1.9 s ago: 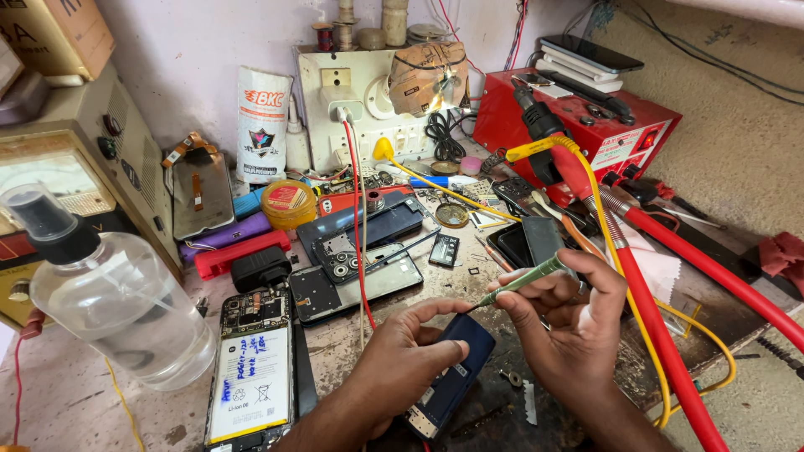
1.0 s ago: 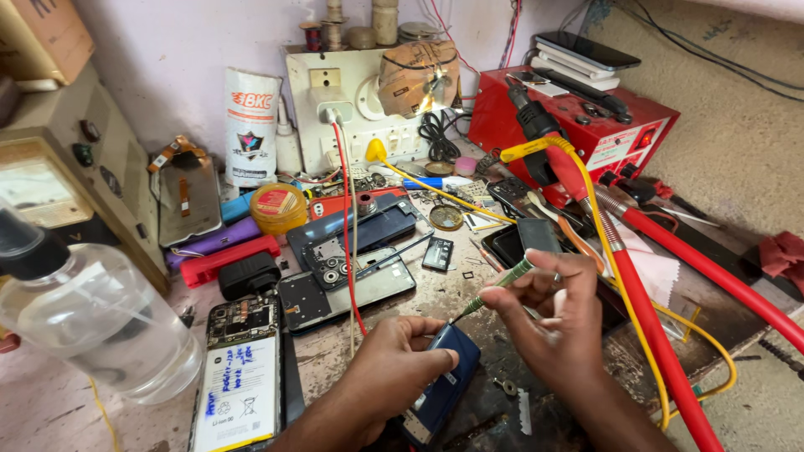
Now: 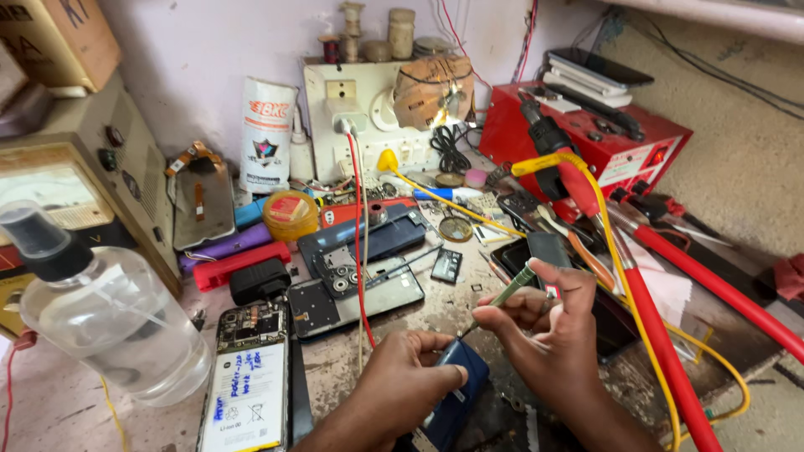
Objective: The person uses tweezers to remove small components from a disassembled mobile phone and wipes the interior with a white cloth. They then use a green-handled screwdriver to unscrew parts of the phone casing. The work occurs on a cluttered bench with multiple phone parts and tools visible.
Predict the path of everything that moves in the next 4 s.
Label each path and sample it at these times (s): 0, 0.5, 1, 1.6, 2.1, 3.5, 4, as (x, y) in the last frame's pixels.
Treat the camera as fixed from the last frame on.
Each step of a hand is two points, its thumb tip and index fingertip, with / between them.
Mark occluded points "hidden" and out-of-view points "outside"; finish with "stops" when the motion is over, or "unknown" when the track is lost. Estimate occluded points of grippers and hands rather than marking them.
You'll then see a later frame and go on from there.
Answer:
dark blue mobile phone: (454, 395) (458, 396) (457, 397) (443, 381) (422, 319) (436, 372) (450, 392)
green-handled screwdriver: (502, 296) (505, 301) (500, 297) (517, 242) (482, 299) (480, 308) (503, 267)
left hand: (460, 378)/(467, 358) (465, 383)/(475, 366) (461, 382)/(468, 362) (451, 379)/(441, 336) (420, 326)/(406, 292) (451, 342)/(446, 307) (451, 345)/(454, 321)
right hand: (488, 318)/(533, 269) (490, 318)/(532, 271) (486, 318)/(524, 270) (493, 257)/(490, 229) (470, 305)/(474, 301) (463, 321)/(461, 309) (498, 286)/(489, 275)

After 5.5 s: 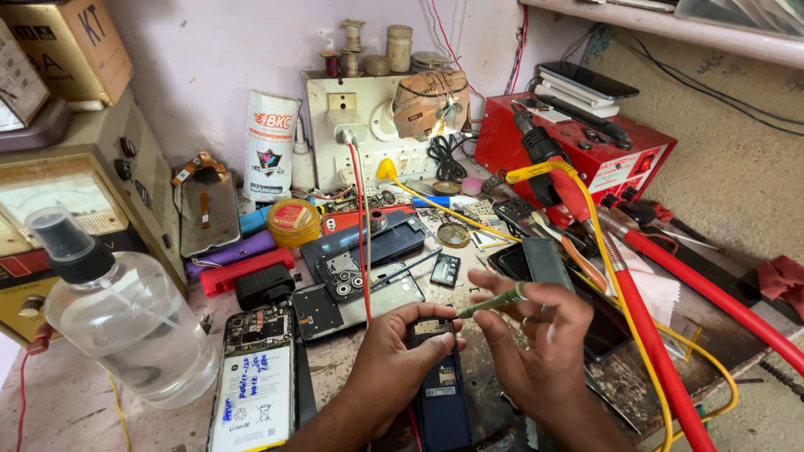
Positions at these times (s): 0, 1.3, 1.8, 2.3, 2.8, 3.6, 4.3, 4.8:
dark blue mobile phone: (440, 383) (438, 378) (438, 378) (440, 370) (436, 364) (448, 377) (451, 382) (450, 383)
green-handled screwdriver: (491, 303) (489, 295) (485, 298) (534, 257) (460, 297) (469, 286) (471, 298) (537, 274)
left hand: (453, 340)/(457, 317) (452, 335)/(441, 298) (452, 336)/(437, 297) (442, 319)/(424, 299) (441, 316)/(445, 304) (467, 343)/(469, 316) (463, 346)/(448, 306) (464, 347)/(461, 317)
right hand: (481, 318)/(531, 288) (468, 314)/(518, 280) (467, 318)/(515, 283) (513, 277)/(546, 226) (460, 310)/(454, 299) (457, 305)/(451, 312) (458, 315)/(456, 320) (533, 290)/(588, 249)

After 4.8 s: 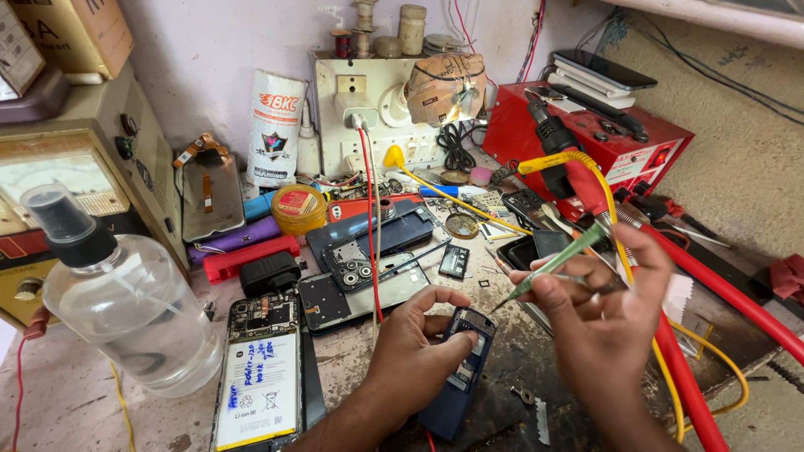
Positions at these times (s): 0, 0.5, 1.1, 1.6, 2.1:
green-handled screwdriver: (553, 265) (526, 288) (516, 293) (523, 282) (509, 284)
right hand: (548, 282)/(607, 241) (514, 306)/(577, 281) (500, 309)/(566, 283) (495, 304)/(558, 268) (490, 306)/(543, 269)

